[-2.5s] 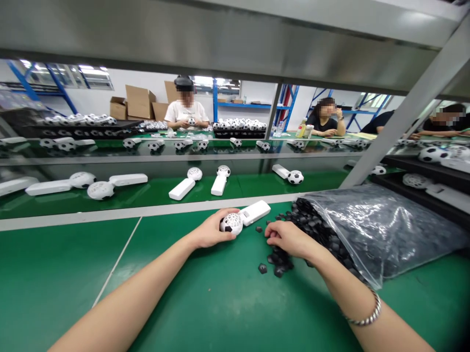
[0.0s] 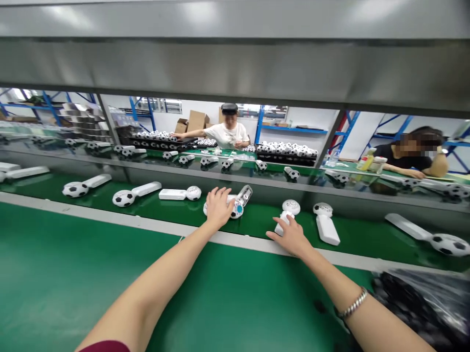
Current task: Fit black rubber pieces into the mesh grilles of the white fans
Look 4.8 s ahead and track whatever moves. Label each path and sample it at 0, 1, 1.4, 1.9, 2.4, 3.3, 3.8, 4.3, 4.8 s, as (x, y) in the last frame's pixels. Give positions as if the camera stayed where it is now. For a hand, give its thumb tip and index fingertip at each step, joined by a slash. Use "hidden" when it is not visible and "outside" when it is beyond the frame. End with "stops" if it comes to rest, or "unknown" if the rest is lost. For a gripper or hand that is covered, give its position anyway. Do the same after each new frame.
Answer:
white soccer-ball fan: (222, 207) (95, 279) (94, 294) (115, 303) stops
white soccer-ball fan: (286, 217) (171, 276) (149, 294) stops
white soccer-ball fan: (181, 195) (181, 195) (181, 195) (181, 195) (250, 203) outside outside outside outside
black rubber piece: hidden hidden hidden hidden hidden (319, 316) (317, 329) (302, 335) (295, 326)
left hand: (236, 201)/(234, 192) (89, 307)/(106, 280) (104, 329)/(118, 293) (223, 222)/(214, 195) (243, 203)/(232, 199) (293, 317)/(287, 271) (305, 337)/(297, 279) (306, 345)/(300, 285) (298, 343)/(294, 285)
right hand: (270, 232)/(274, 221) (172, 325)/(158, 318) outside/(156, 327) (323, 336)/(323, 295) (341, 323)/(321, 296) (318, 318)/(317, 319) (325, 335)/(312, 324) (309, 340)/(307, 304) outside/(328, 349)

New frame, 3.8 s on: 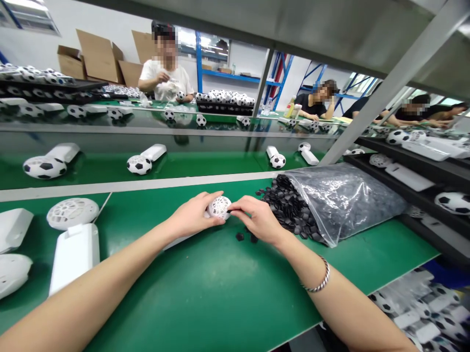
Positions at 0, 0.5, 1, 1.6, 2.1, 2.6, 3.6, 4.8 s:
white soccer-ball fan: (207, 214) (209, 215) (212, 214) (214, 208) (213, 208) (214, 208) (224, 208) (225, 205)
black rubber piece: (229, 211) (221, 218) (221, 218) (211, 218) (209, 216) (211, 217) hidden hidden
black rubber piece: hidden hidden hidden (235, 210) (225, 220) (223, 220) (218, 224) (213, 219)
black rubber piece: hidden hidden hidden hidden hidden hidden (251, 209) (225, 220)
left hand: (225, 220)/(223, 193) (225, 224)/(225, 196) (222, 225)/(221, 197) (206, 212)/(229, 200) (228, 234)/(227, 199) (229, 228)/(228, 203) (230, 234)/(230, 205) (229, 225)/(234, 202)
right hand: (233, 212)/(227, 210) (226, 220)/(224, 201) (236, 235)/(240, 222) (237, 216)/(231, 212) (232, 219)/(223, 223) (224, 221)/(224, 200) (249, 213)/(249, 210) (228, 219)/(231, 210)

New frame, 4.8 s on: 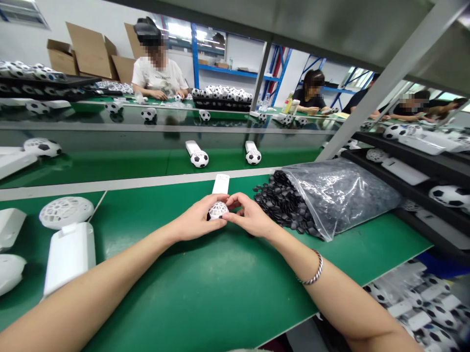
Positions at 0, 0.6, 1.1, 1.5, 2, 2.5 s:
black rubber piece: (222, 216) (223, 215) (207, 209) (205, 209) (204, 210) (208, 212)
black rubber piece: hidden hidden hidden (253, 193) (220, 210) (219, 211)
left hand: (225, 221)/(231, 198) (227, 222)/(230, 200) (215, 215)/(221, 194) (215, 215)/(219, 194) (212, 217)/(220, 197) (220, 218)/(222, 199)
right hand: (224, 216)/(227, 207) (222, 214)/(227, 203) (247, 201)/(247, 198) (256, 196)/(250, 196) (224, 210)/(221, 213) (222, 209)/(223, 212)

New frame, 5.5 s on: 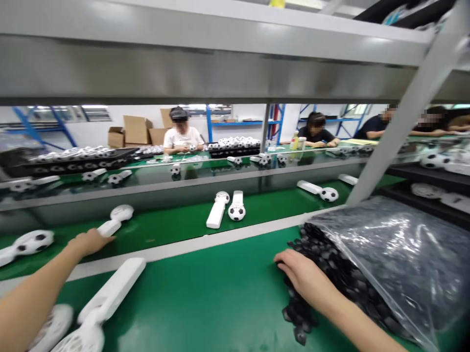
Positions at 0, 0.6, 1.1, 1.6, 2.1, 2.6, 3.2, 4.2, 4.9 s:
white soccer-ball fan: hidden (226, 296) (245, 331) (247, 317) (247, 316) (246, 315) (237, 300) (237, 295) (241, 300)
black rubber piece: (278, 262) (273, 264) (255, 304) (254, 300) (255, 301) (254, 298) (244, 297) (237, 290) (237, 293)
black rubber piece: hidden hidden hidden hidden hidden hidden (281, 261) (257, 294) (255, 295)
right hand: (282, 261)/(274, 264) (276, 264)/(276, 266) (260, 308)/(263, 307) (256, 304)/(253, 269) (257, 302)/(252, 269) (257, 300)/(251, 269) (279, 264)/(279, 263) (260, 293)/(256, 293) (263, 279)/(260, 266)

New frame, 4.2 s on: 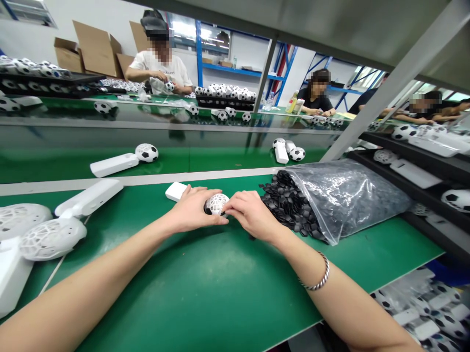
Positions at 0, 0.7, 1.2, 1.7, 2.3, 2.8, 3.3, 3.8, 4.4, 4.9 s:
white soccer-ball fan: (204, 200) (207, 203) (217, 202) (218, 202) (218, 200) (218, 200) (220, 199) (214, 191) (225, 201) (224, 205)
black rubber piece: (224, 212) (223, 214) (217, 217) (211, 217) (208, 215) (208, 216) hidden hidden hidden hidden
black rubber piece: hidden hidden (246, 201) (243, 202) (240, 201) (225, 218) (224, 215) (210, 204) (212, 211) (207, 214)
black rubber piece: hidden hidden hidden hidden hidden hidden hidden (247, 206) (237, 205) (225, 213)
left hand: (228, 221)/(223, 193) (228, 221)/(224, 197) (228, 227)/(230, 199) (220, 227)/(233, 201) (222, 226)/(231, 202) (224, 226)/(232, 201) (227, 222)/(231, 205) (214, 209)/(216, 187) (216, 218)/(225, 196) (214, 221)/(226, 199)
right hand: (226, 211)/(223, 212) (232, 204)/(231, 196) (251, 205)/(249, 206) (251, 202)/(245, 202) (240, 199)/(237, 201) (228, 216)/(226, 215) (224, 218)/(233, 210) (247, 211)/(245, 209) (238, 208)/(232, 205) (228, 214)/(226, 214)

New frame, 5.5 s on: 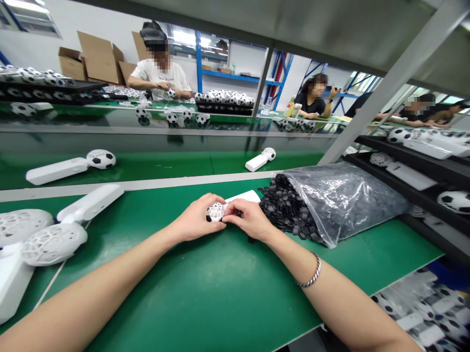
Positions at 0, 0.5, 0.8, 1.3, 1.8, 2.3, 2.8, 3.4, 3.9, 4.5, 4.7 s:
white soccer-ball fan: (73, 222) (73, 222) (73, 222) (73, 222) (73, 222) (51, 245) (140, 222) (184, 222) (197, 221) stops
white soccer-ball fan: (225, 208) (225, 209) (225, 208) (224, 209) (215, 174) (224, 161) stops
black rubber piece: hidden hidden hidden hidden hidden hidden (238, 207) (240, 204) (227, 209) (215, 220) (214, 222)
left hand: (225, 223)/(226, 206) (224, 221)/(227, 206) (223, 220)/(226, 204) (223, 220)/(226, 205) (214, 183)/(209, 172) (134, 208)/(134, 187) (148, 252)/(160, 210) (211, 225)/(195, 199) (216, 228)/(212, 198) (218, 225)/(215, 201) (217, 225)/(215, 202)
right hand: (225, 217)/(226, 218) (224, 216)/(227, 216) (226, 216)/(225, 219) (224, 216)/(226, 219) (230, 204)/(232, 205) (251, 205)/(254, 200) (247, 206)/(239, 205) (249, 202)/(240, 203) (232, 207)/(226, 208) (218, 222)/(218, 219) (217, 223)/(217, 205)

